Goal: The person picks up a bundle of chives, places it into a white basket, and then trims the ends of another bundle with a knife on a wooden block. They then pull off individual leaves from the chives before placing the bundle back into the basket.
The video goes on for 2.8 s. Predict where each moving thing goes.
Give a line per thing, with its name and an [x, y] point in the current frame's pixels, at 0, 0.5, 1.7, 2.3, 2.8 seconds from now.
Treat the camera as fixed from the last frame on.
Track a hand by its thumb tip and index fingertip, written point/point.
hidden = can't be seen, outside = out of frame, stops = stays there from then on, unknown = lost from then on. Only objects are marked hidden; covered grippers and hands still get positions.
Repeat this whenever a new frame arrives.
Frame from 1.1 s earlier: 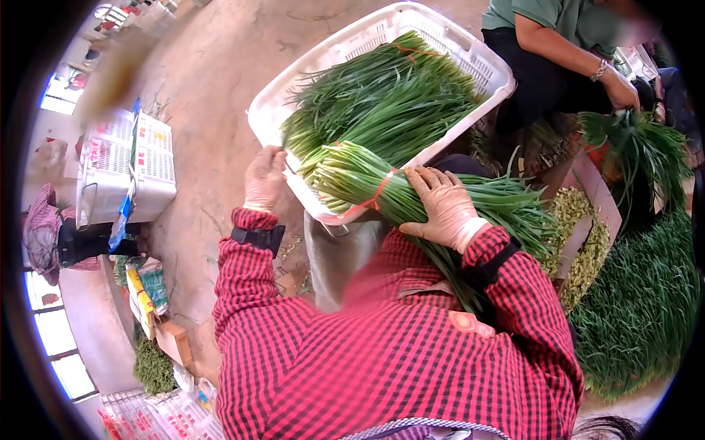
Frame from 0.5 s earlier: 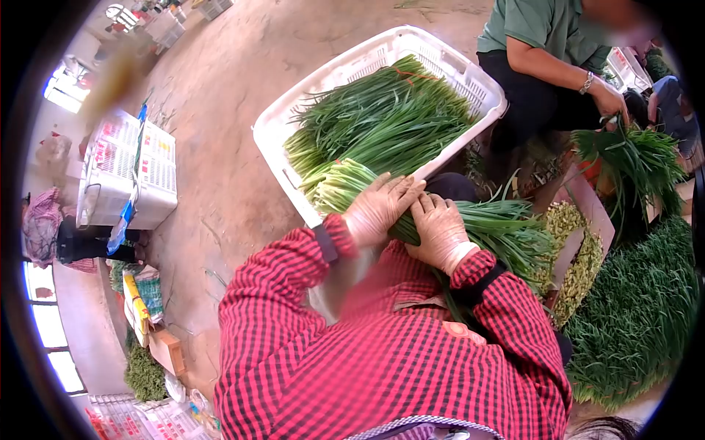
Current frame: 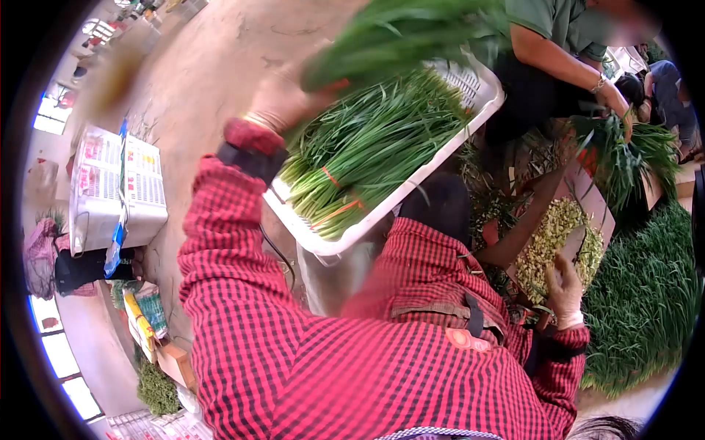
chive bundle tied with an orange band: [374, 49] [355, 122] [376, 114] [368, 127] [368, 127]
left hand: [344, 93]/[336, 46] [328, 163]/[319, 139] [389, 116]/[372, 90] [389, 136]/[377, 107] [390, 135]/[376, 107]
right hand: [545, 271]/[559, 248] [522, 286]/[527, 275] [572, 351]/[574, 347] [498, 130]/[494, 123] [442, 106]/[444, 106]

